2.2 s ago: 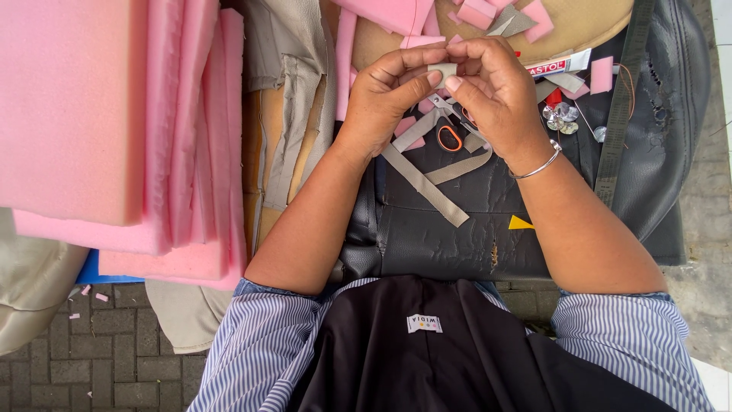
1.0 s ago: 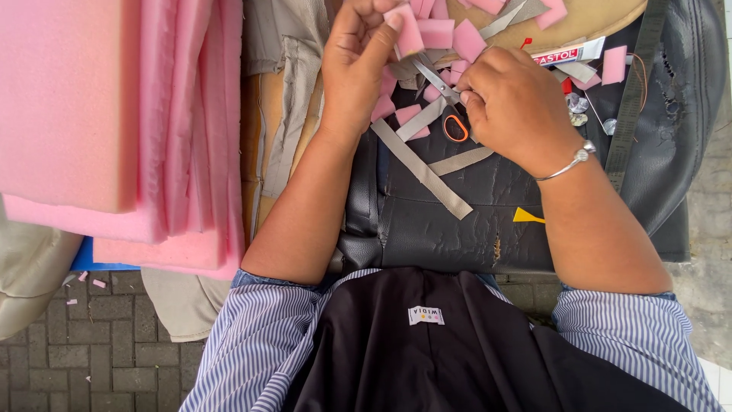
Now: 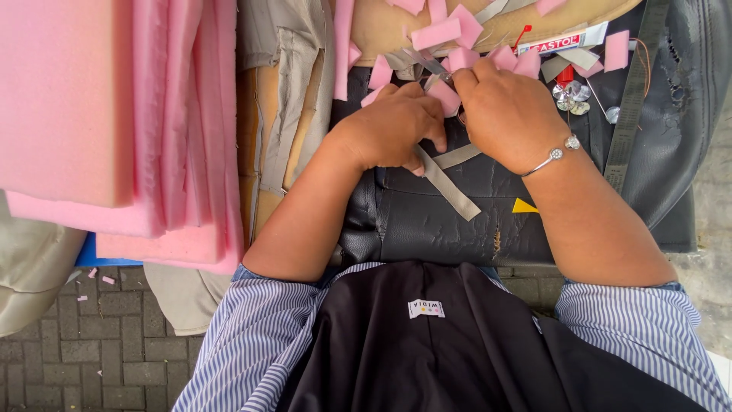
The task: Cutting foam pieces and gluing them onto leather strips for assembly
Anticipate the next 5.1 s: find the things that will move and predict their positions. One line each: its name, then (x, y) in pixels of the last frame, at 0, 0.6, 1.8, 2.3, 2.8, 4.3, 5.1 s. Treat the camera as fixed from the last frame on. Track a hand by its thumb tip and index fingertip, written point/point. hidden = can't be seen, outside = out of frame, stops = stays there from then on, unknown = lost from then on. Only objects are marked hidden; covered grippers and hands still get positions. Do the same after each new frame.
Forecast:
orange and black scissors: (441, 73) (466, 96) (487, 30) (475, 24) (529, 11) hidden hidden
small pink foam block: (436, 33) (436, 33) (436, 33) (439, 66) (437, 66) (439, 74) (429, 76)
grey leather strip: (444, 183) (399, 54) (425, 10) (436, 16) hidden (475, 19) (466, 40)
left hand: (417, 177)/(441, 151) (410, 44)/(396, 19) (452, 109)/(425, 19) (430, 78)/outside (411, 42)/outside (436, 109)/(428, 68) (428, 94)/(431, 59)
right hand: (474, 106)/(466, 83) (472, 105)/(483, 90) (477, 38)/outside (462, 46)/(467, 3) (528, 17)/(550, 1) (497, 26)/(494, 43) (482, 39)/(484, 33)

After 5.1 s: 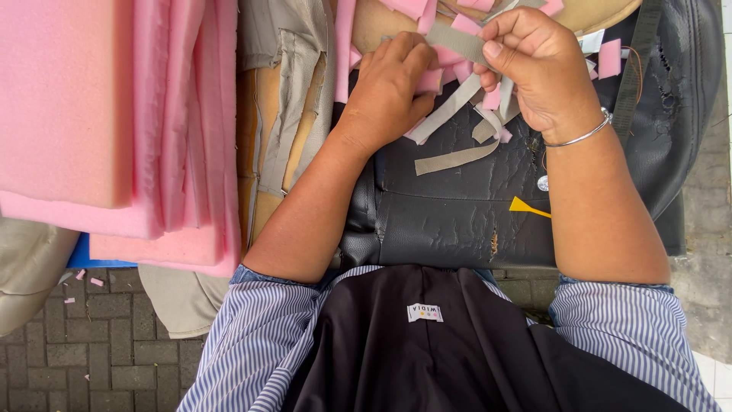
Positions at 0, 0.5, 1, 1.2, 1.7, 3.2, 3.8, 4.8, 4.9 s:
orange and black scissors: hidden hidden hidden hidden hidden (533, 31) (533, 31) (497, 38) (507, 37)
small pink foam block: (428, 80) (437, 53) (444, 58) (446, 60) (442, 50) (440, 45) (436, 48) (393, 12) (388, 11)
grey leather strip: (467, 46) (457, 66) (472, 53) (470, 53) (488, 41) (449, 51) (448, 54) (419, 30) (413, 27)
left hand: (427, 98)/(431, 64) (456, 84)/(451, 41) (451, 77)/(451, 14) (456, 73)/(441, 27) (437, 51)/(444, 21) (437, 47)/(431, 29) (431, 46)/(431, 20) (385, 19)/outside (380, 15)/outside
right hand: (482, 45)/(483, 39) (470, 55)/(476, 58) (486, 44)/(494, 48) (483, 46)/(490, 49) (492, 35)/(498, 29) (465, 50)/(475, 43) (468, 45)/(475, 39) (512, 59)/(511, 30) (521, 57)/(507, 25)

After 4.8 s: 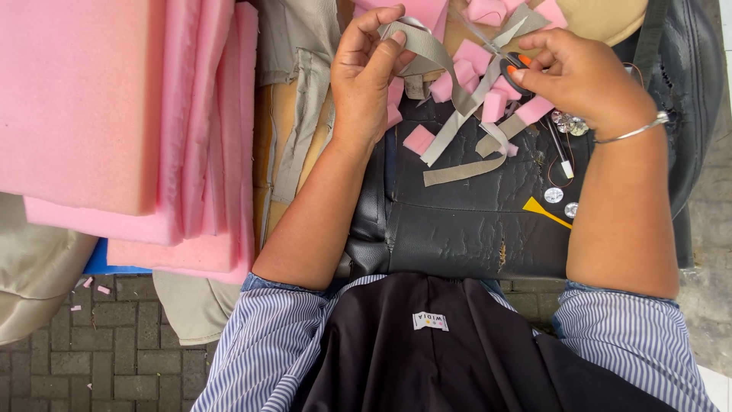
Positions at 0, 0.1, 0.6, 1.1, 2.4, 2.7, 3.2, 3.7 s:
orange and black scissors: (503, 55) (513, 55) (431, 105) (419, 88) (432, 75) (432, 77) (446, 72) (524, 40)
small pink foam block: (405, 31) (400, 30) (367, 11) (390, 22) (408, 28) (409, 29) (411, 33) (415, 38)
grey leather strip: (430, 48) (424, 45) (391, 17) (407, 24) (418, 31) (414, 32) (415, 38) (411, 24)
left hand: (398, 37)/(396, 14) (393, 33)/(390, 11) (359, 18)/outside (383, 31)/(375, 13) (403, 37)/(394, 23) (403, 39)/(396, 21) (406, 42)/(399, 27) (400, 37)/(390, 38)
right hand: (518, 75)/(517, 48) (527, 74)/(513, 43) (443, 131)/(408, 117) (416, 108)/(404, 92) (431, 93)/(422, 90) (429, 96)/(423, 90) (439, 88)/(437, 76) (523, 58)/(543, 31)

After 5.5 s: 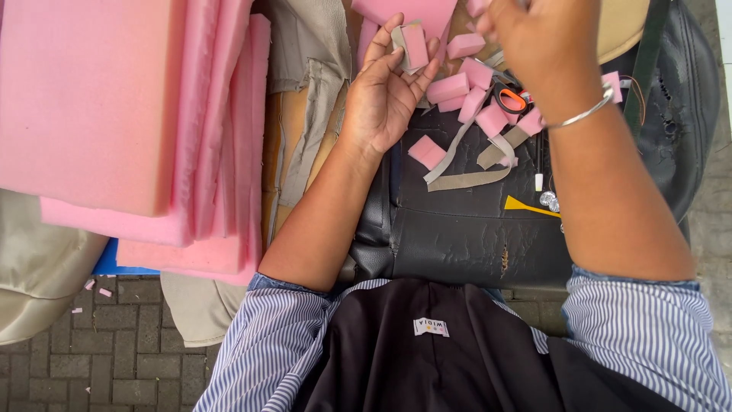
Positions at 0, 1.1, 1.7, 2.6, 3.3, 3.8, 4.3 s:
orange and black scissors: (507, 94) (507, 94) (507, 94) hidden (508, 82) (465, 57) (403, 111)
small pink foam block: (415, 46) (431, 67) (434, 70) (407, 53) (398, 41) (372, 25) (350, 17)
grey leather strip: (400, 44) (433, 53) (432, 52) (422, 60) (411, 48) (389, 31) (362, 19)
left hand: (403, 51)/(398, 16) (418, 56)/(425, 32) (427, 59)/(431, 33) (413, 48)/(408, 22) (395, 40)/(390, 12) (371, 29)/(360, 6) (342, 22)/(332, 6)
right hand: outside (461, 64)/(449, 48) (462, 62)/(451, 45) (513, 64)/(509, 46) (514, 94)/(509, 64) (483, 77)/(458, 47) (411, 129)/(403, 125)

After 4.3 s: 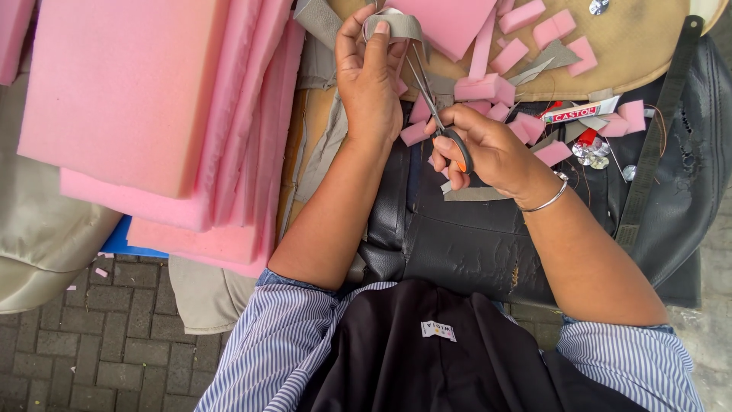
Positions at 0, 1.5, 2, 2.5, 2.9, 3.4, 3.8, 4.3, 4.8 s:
orange and black scissors: (438, 120) (463, 93) (497, 81) (480, 121) (489, 126) (495, 146) stops
small pink foam block: (389, 24) (433, 49) (438, 47) (460, 63) (473, 75) (481, 86) (482, 74) (472, 90) (474, 83)
grey leather strip: (400, 27) (438, 52) (440, 50) (456, 47) (470, 58) (475, 84) (489, 62) (488, 77) (496, 80)
left hand: (380, 28)/(372, 12) (431, 52)/(429, 36) (435, 51)/(432, 28) (448, 52)/(450, 46) (468, 71)/(457, 55) (490, 102)/(476, 73) (481, 86)/(474, 63) (496, 102)/(500, 68) (490, 96)/(488, 67)
right hand: (439, 139)/(429, 135) (454, 107)/(445, 106) (477, 102)/(496, 76) (492, 145)/(492, 121) (494, 157)/(494, 124) (508, 86)/(504, 79) (533, 67)/(523, 60) (504, 85)/(503, 87) (512, 82)/(511, 88)

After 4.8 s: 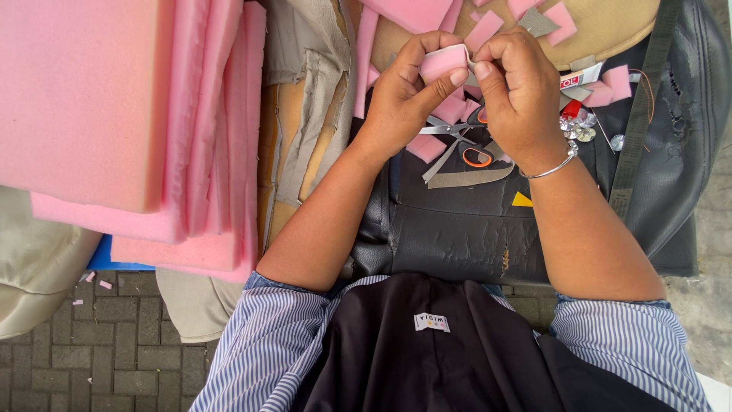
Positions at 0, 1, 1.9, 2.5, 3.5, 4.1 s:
orange and black scissors: (460, 133) (460, 133) (460, 133) (460, 133) (449, 146) (443, 136)
small pink foam block: (444, 63) (430, 64) (421, 49) (450, 58) (412, 28) (400, 10)
grey leather strip: (467, 57) (438, 66) (466, 76) hidden (408, 27) (384, 18)
left hand: (462, 75)/(457, 44) (426, 43)/(436, 36) (398, 26)/(429, 12) (447, 62)/(456, 31) (405, 36)/(409, 9) (383, 26)/outside
right hand: (484, 58)/(483, 65) (451, 81)/(461, 53) (461, 74)/(467, 61) (437, 86)/(458, 36) (480, 132)/(469, 106) (474, 158)/(471, 122)

